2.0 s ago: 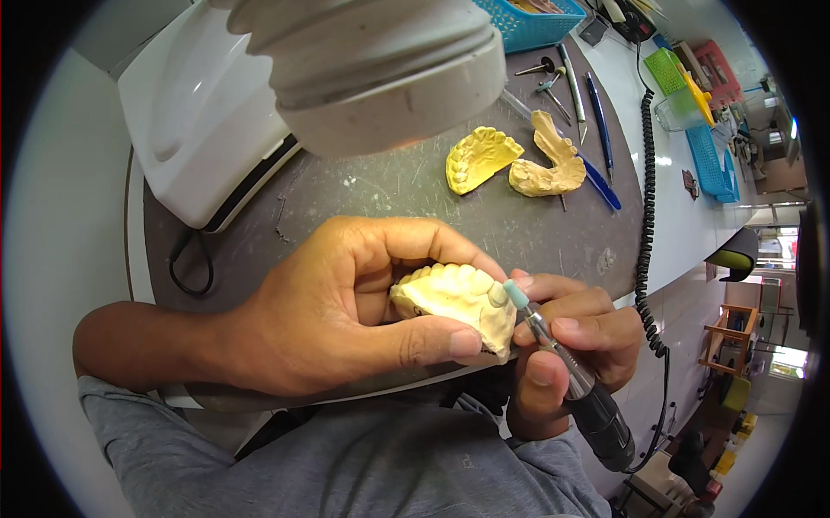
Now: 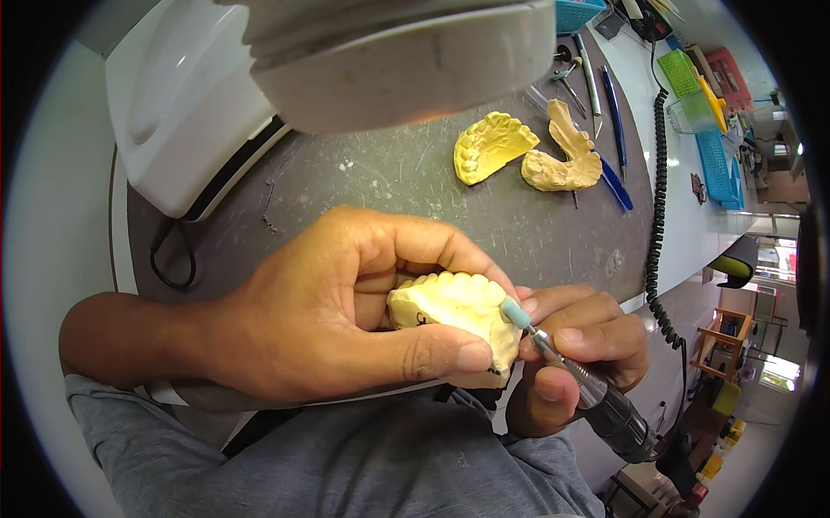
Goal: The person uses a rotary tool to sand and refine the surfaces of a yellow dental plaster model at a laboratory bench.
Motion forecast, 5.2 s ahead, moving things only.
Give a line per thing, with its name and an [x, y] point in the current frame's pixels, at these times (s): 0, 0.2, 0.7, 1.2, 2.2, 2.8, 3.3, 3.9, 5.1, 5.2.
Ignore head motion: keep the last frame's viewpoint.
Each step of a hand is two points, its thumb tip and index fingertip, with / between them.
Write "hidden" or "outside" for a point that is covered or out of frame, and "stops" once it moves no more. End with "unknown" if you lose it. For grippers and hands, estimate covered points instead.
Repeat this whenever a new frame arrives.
black and silver corded rotary tool: [593, 391] [591, 390] [589, 399] [587, 395] [589, 391] [593, 390] [590, 393] [611, 384] [597, 400] [598, 400]
right hand: [525, 384]/[567, 333] [529, 381]/[568, 330] [524, 390]/[568, 337] [511, 384]/[558, 333] [517, 378]/[559, 328] [534, 373]/[567, 326] [518, 383]/[561, 332] [560, 369]/[605, 312] [540, 373]/[596, 323] [540, 370]/[596, 325]

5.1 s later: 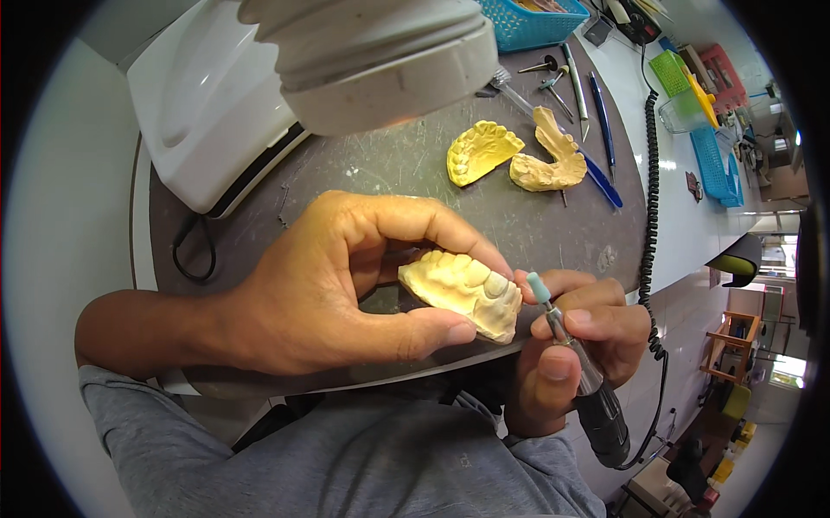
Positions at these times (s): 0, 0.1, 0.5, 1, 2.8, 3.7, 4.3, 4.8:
right hand: [531, 354]/[582, 305] [532, 352]/[583, 306] [537, 351]/[581, 308] [535, 348]/[579, 307] [510, 362]/[561, 324] [512, 361]/[561, 327] [509, 364]/[558, 330] [515, 354]/[566, 317]

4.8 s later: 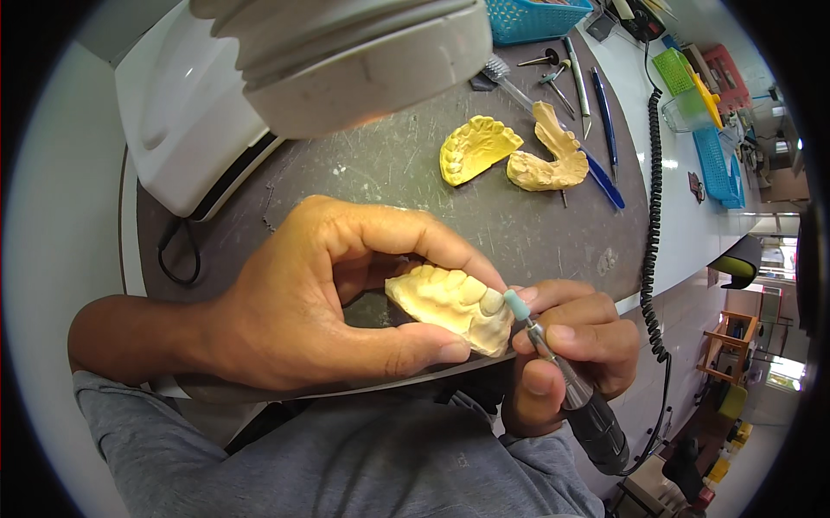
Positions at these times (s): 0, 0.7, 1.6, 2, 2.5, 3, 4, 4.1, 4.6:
right hand: [508, 365]/[563, 326] [497, 377]/[549, 337] [506, 371]/[556, 334] [512, 371]/[562, 331] [498, 375]/[548, 339] [498, 378]/[547, 340] [487, 378]/[538, 341] [492, 378]/[543, 339] [508, 373]/[557, 330]

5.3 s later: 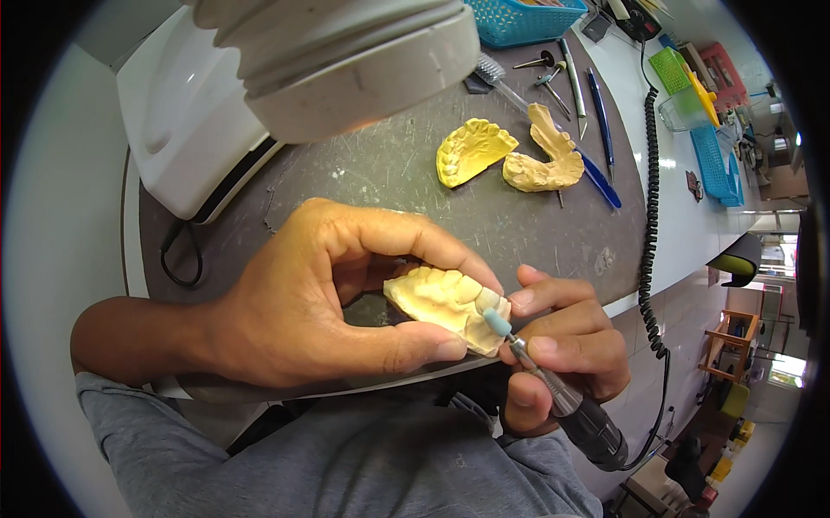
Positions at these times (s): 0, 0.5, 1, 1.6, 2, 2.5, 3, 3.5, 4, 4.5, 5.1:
black and silver corded rotary tool: [565, 399] [579, 391] [578, 389] [582, 389] [576, 393] [577, 390] [578, 390] [575, 392] [576, 392] [588, 380] [588, 378]
left hand: [447, 365]/[482, 287] [444, 367]/[482, 293] [444, 367]/[481, 292] [444, 369]/[480, 295] [444, 366]/[478, 295] [443, 370]/[478, 296] [441, 368]/[478, 296] [441, 366]/[478, 299] [447, 369]/[483, 294] [451, 351]/[480, 271] [450, 341]/[478, 262]
right hand: [487, 376]/[538, 338] [512, 374]/[554, 327] [506, 369]/[550, 326] [514, 374]/[557, 327] [502, 376]/[549, 330] [512, 375]/[553, 326] [509, 371]/[552, 328] [509, 374]/[552, 330] [516, 374]/[555, 326] [544, 358]/[577, 310] [545, 355]/[577, 307]

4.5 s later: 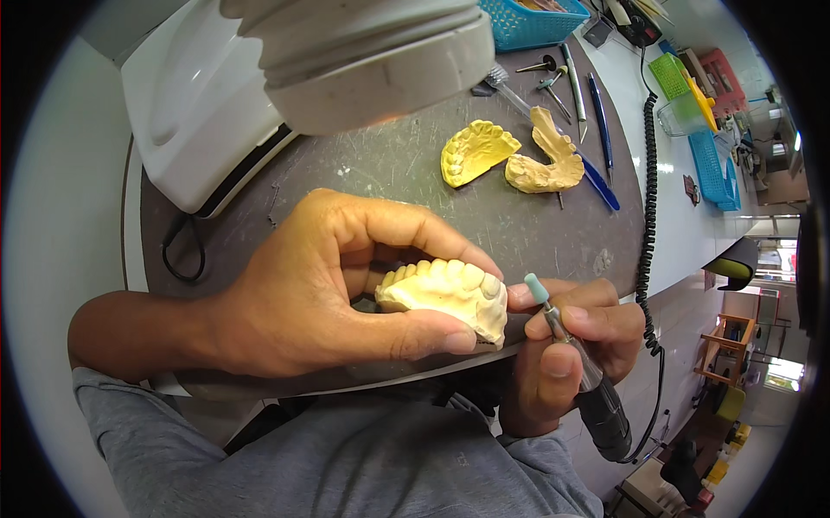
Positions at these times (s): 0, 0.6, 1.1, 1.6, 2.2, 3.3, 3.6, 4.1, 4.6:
right hand: [545, 355]/[576, 308] [545, 352]/[577, 304] [539, 342]/[570, 300] [522, 348]/[557, 308] [504, 358]/[546, 317] [503, 359]/[544, 320] [514, 352]/[554, 314] [520, 349]/[556, 312] [513, 353]/[555, 315]

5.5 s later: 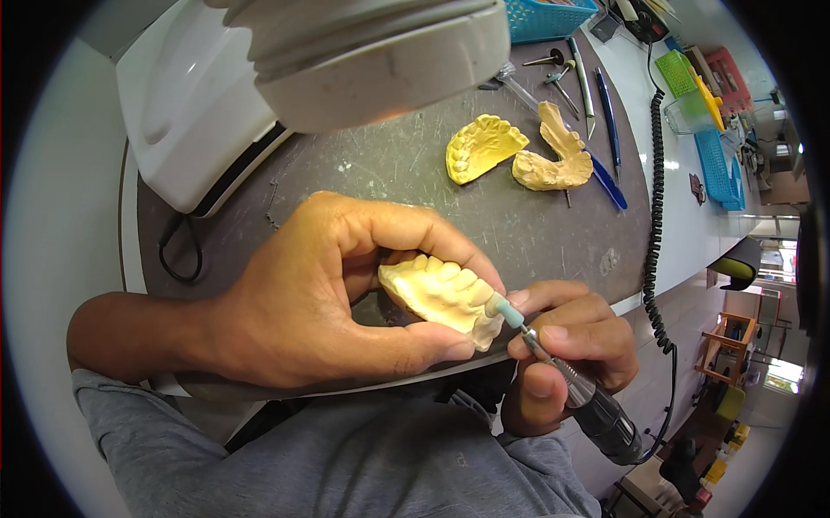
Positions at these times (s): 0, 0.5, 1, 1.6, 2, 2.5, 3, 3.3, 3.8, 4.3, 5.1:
right hand: [513, 364]/[553, 326] [531, 354]/[561, 319] [513, 359]/[552, 320] [523, 357]/[554, 320] [522, 363]/[555, 319] [522, 359]/[556, 320] [519, 358]/[556, 317] [505, 362]/[547, 328] [515, 360]/[552, 318] [523, 357]/[556, 317] [517, 362]/[558, 322]

